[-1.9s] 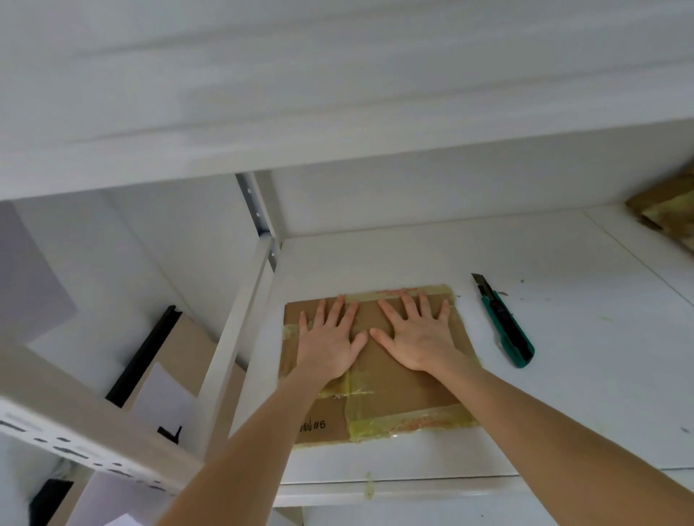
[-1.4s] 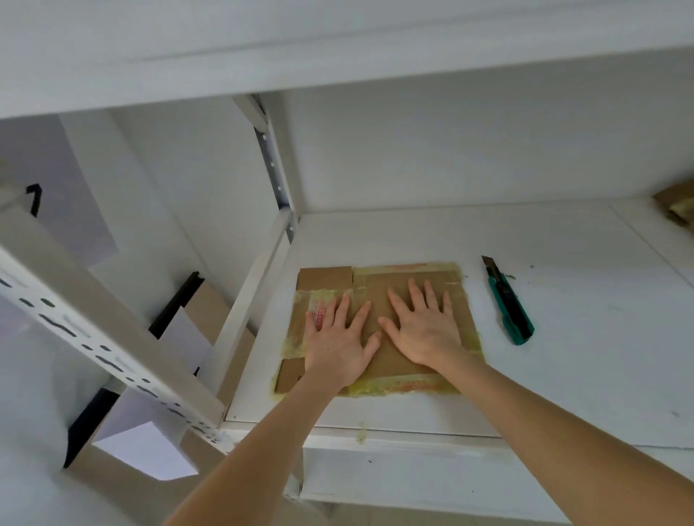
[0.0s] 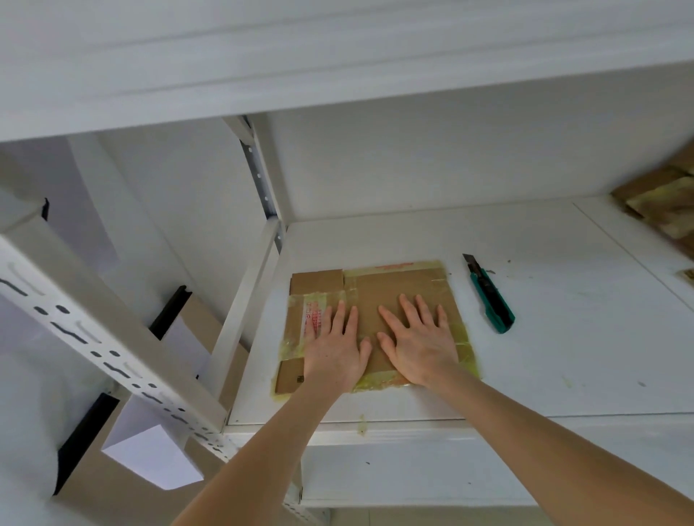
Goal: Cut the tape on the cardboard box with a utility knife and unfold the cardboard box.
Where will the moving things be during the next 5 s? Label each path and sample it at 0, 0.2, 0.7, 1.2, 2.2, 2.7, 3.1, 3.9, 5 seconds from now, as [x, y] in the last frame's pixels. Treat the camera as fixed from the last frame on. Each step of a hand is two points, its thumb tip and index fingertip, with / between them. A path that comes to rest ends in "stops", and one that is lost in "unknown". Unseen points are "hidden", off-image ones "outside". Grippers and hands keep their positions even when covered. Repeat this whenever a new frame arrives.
green utility knife: [490, 295] [490, 295] [484, 281] [492, 273] [486, 312] [483, 310] [503, 293] [461, 313] [461, 313]
flattened box with red-printed label: [372, 328] [372, 328] [376, 324] [389, 332] [397, 333] [397, 333] [397, 333] [377, 335] outside
left hand: [367, 332]/[353, 303] [368, 333]/[355, 305] [336, 321]/[307, 296] [409, 353]/[392, 308] [476, 291]/[496, 293] [474, 281]/[487, 278] [411, 302]/[400, 277] [307, 301]/[271, 294] [626, 279]/[565, 271]
right hand: [376, 329]/[381, 301] [377, 327]/[380, 301] [472, 306]/[491, 284] [492, 292]/[501, 299] [489, 293]/[474, 326] [494, 325]/[473, 306] [511, 301]/[507, 292] [437, 311]/[462, 318] outside

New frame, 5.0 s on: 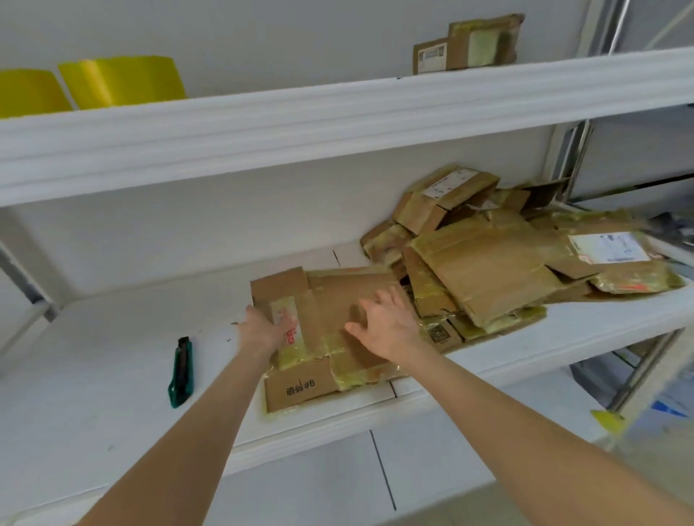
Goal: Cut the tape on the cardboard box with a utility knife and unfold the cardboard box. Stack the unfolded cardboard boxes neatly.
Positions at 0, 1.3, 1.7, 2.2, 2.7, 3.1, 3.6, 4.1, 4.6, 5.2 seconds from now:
flattened box with red-printed label: [331, 334] [414, 359] stops
large plain flattened box: [488, 266] [486, 250] [468, 223] [412, 306] [465, 280] stops
flattened taped box with notched edge: [428, 287] [428, 287] [428, 287] [428, 287] [449, 281] [458, 275] [502, 222] [506, 211] [364, 248] [325, 305]
flattened box with QR codes: [477, 325] [477, 325] [477, 325] [477, 325] [477, 325] [477, 325] [493, 293] [474, 258] [353, 293] [315, 342]
left hand: [294, 317]/[264, 316] [450, 244]/[436, 234] [394, 231]/[357, 224] [321, 333]/[290, 321] [429, 287]/[397, 265] [437, 275]/[406, 261] [448, 284]/[420, 262] [428, 226]/[424, 246] [330, 242]/[300, 265] [287, 308]/[249, 328]
right hand: [345, 322]/[361, 298] [519, 243]/[532, 230] [492, 222]/[491, 218] [394, 319]/[405, 305] [477, 263]/[503, 247] [498, 261]/[507, 268] [553, 210]/[558, 207] [555, 216]/[552, 215] [404, 237]/[410, 246] [346, 306]/[364, 292]

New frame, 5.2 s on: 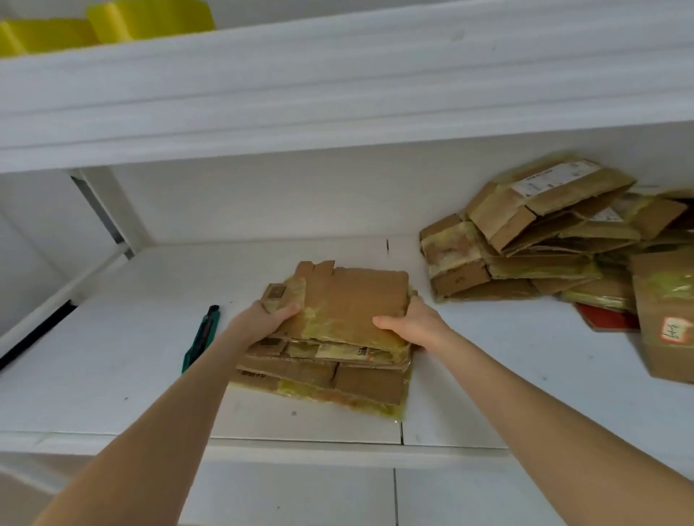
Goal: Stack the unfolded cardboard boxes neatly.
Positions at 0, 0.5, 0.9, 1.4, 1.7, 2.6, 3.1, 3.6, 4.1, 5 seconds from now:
flattened taped box with notched edge: [349, 308] [365, 304] [369, 321] [383, 318] stops
flattened box with QR codes: [325, 349] [357, 354] [356, 365] stops
flattened box with long white label: [548, 195] [548, 195] [548, 195] [548, 195] [545, 189] [561, 199] [452, 216] [388, 286] [439, 276] [439, 276]
flattened box with barcode label and red sticker: [596, 222] [596, 222] [596, 222] [596, 222] [596, 222] [596, 222] [596, 222] [596, 222] [578, 207] [512, 231]
left hand: [305, 303]/[271, 311] [321, 302]/[292, 329] [367, 318]/[372, 291] [499, 260]/[482, 241] [537, 228]/[511, 215] [506, 208]/[499, 215] [370, 227]/[371, 245] [345, 247]/[321, 237] [539, 217]/[510, 219] [485, 246]/[456, 238]
right hand: [370, 316]/[401, 301] [398, 317]/[423, 323] [398, 345]/[425, 326] [560, 212]/[614, 193] [598, 166]/[646, 163] [617, 189]/[615, 193] [475, 227]/[476, 218] [400, 287]/[418, 276] [603, 204]/[634, 199] [541, 235]/[558, 240]

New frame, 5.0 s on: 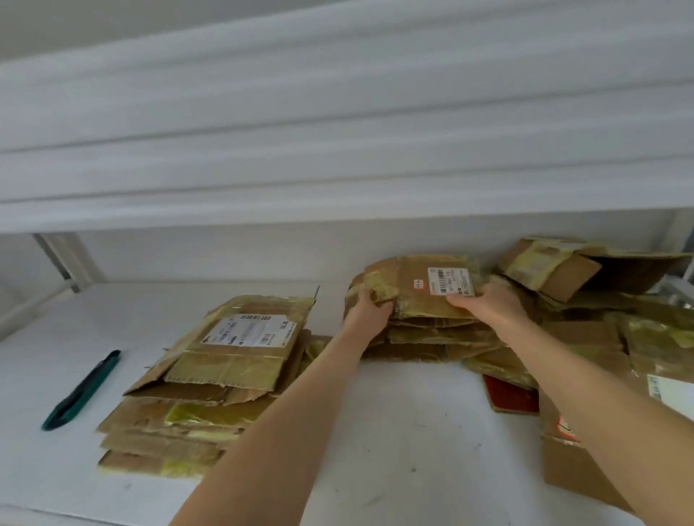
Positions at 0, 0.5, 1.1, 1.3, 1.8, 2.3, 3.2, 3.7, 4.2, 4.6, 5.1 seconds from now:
flattened taped box with notched edge: [217, 412] [217, 412] [217, 412] [188, 426] [163, 390] [184, 354] [260, 313] [374, 292] [420, 329] [407, 264] [159, 392]
flattened box with QR codes: [179, 425] [179, 425] [179, 425] [52, 493] [100, 444] [174, 409] [227, 384] [247, 393] stops
flattened box with long white label: [239, 347] [239, 347] [239, 347] [147, 415] [134, 374] [144, 336] [227, 283] [350, 281] [399, 312] [380, 243] [148, 357]
flattened box with barcode label and red sticker: [423, 286] [321, 249] [221, 352] [216, 350] [196, 306] [214, 268] [293, 267] [377, 245] [417, 277] [405, 210] [178, 311]
flattened box with pale label and taped edges: [418, 332] [418, 332] [418, 332] [418, 332] [418, 332] [418, 332] [418, 332] [418, 332] [414, 342] [393, 286] [139, 411]
left hand: [391, 301]/[369, 291] [272, 227]/[264, 240] [185, 351]/[172, 368] [185, 344]/[168, 355] [161, 318]/[161, 327] [175, 276]/[180, 274] [176, 436]/[213, 408] [335, 245]/[333, 268] [372, 275]/[361, 302] [346, 197]/[339, 224] [137, 293]/[146, 316]
right hand: [444, 293]/[473, 298] [346, 256]/[365, 255] [258, 376]/[296, 368] [255, 373]/[291, 370] [239, 325]/[265, 330] [258, 297]/[285, 304] [327, 294]/[340, 299] [429, 237]/[445, 242] [449, 284]/[474, 285] [455, 217]/[471, 220] [256, 331]/[288, 334]

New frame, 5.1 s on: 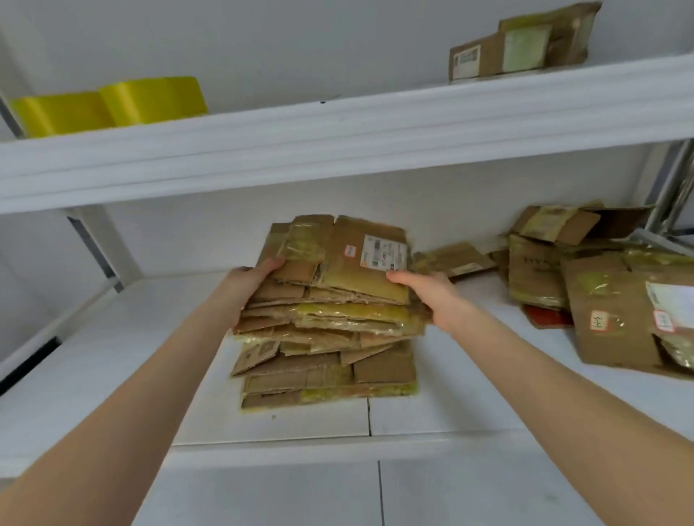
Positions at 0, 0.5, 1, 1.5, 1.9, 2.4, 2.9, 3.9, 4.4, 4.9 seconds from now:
flattened box with red-printed label: [329, 396] [329, 396] [329, 396] [329, 396] [329, 396] [329, 396] [329, 396] [347, 395] [408, 384] [408, 385]
large plain flattened box: [331, 374] [331, 374] [331, 374] [331, 374] [331, 374] [331, 374] [331, 374] [348, 385] [408, 374] [408, 376]
flattened taped box with notched edge: [342, 314] [330, 353] [341, 352] [341, 352] [341, 352] [341, 352] [341, 352] [359, 357] [409, 345] [411, 350]
flattened box with QR codes: [314, 349] [314, 349] [314, 349] [314, 349] [314, 349] [314, 349] [314, 349] [348, 377] [408, 364] [409, 368]
flattened box with long white label: [320, 295] [309, 337] [343, 319] [343, 319] [343, 319] [343, 319] [343, 319] [340, 350] [404, 331] [408, 339]
flattened box with barcode label and red sticker: [345, 257] [320, 295] [325, 319] [322, 299] [323, 281] [323, 281] [323, 281] [339, 341] [405, 314] [406, 327]
flattened box with pale label and taped edges: [331, 329] [322, 366] [338, 363] [338, 363] [338, 363] [338, 363] [338, 363] [348, 368] [409, 356] [410, 360]
small flattened box with barcode sticker: [453, 261] [453, 261] [453, 261] [453, 261] [454, 259] [461, 242] [364, 222] [339, 307] [398, 280] [405, 293]
left hand: [286, 254]/[276, 278] [283, 305]/[265, 307] [341, 320]/[339, 300] [348, 291]/[332, 274] [443, 269]/[433, 266] [426, 254]/[423, 253] [296, 221]/[293, 217] [302, 317]/[296, 333] [380, 314]/[381, 278] [405, 391]/[396, 318]
right hand: [382, 276]/[397, 280] [350, 310]/[360, 287] [350, 329]/[356, 306] [379, 285]/[382, 283] [468, 276]/[465, 267] [475, 261]/[467, 264] [400, 222]/[419, 214] [374, 309]/[400, 307] [417, 320]/[433, 277] [414, 381]/[420, 306]

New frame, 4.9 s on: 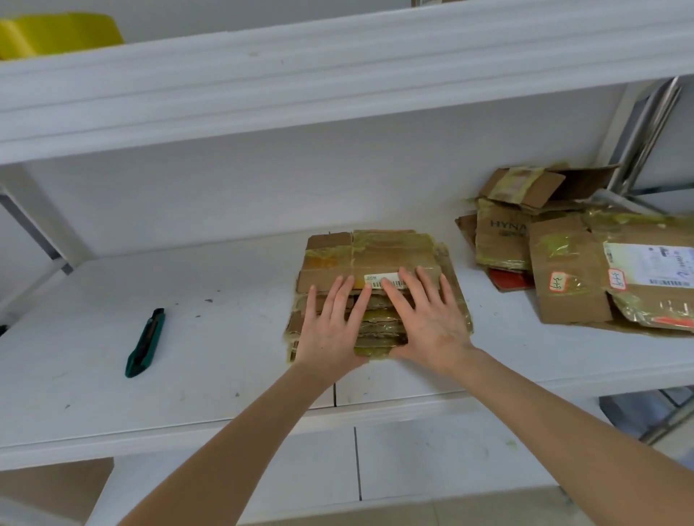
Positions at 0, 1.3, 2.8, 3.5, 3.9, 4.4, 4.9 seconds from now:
flattened box with red-printed label: [374, 354] [381, 284] [350, 272] stops
large plain flattened box: [374, 345] [381, 278] [348, 263] stops
flattened taped box with notched edge: [377, 319] [381, 260] [359, 240] stops
flattened box with QR codes: [375, 336] [381, 272] [349, 255] stops
flattened box with long white label: [374, 308] [379, 251] [360, 226] stops
flattened box with barcode label and red sticker: [372, 296] [379, 240] [365, 212] stops
flattened box with pale label and taped edges: [376, 329] [381, 266] [351, 248] stops
small flattened box with barcode sticker: [369, 261] [376, 215] [371, 192] stops
large flattened cardboard with shipping label and red stickers: [620, 271] [620, 271] [620, 271] [625, 277] [603, 248] [464, 308] [411, 319]
left hand: [372, 359]/[362, 288] [376, 281]/[367, 222] [440, 233]/[434, 194] [603, 275]/[542, 277] [557, 248]/[549, 249] [408, 308]/[378, 298] [460, 256]/[437, 249]
right hand: [380, 349]/[385, 274] [393, 280]/[391, 221] [473, 236]/[469, 195] [632, 286]/[624, 248] [642, 255]/[655, 210] [510, 307]/[499, 281] [512, 242]/[509, 229]

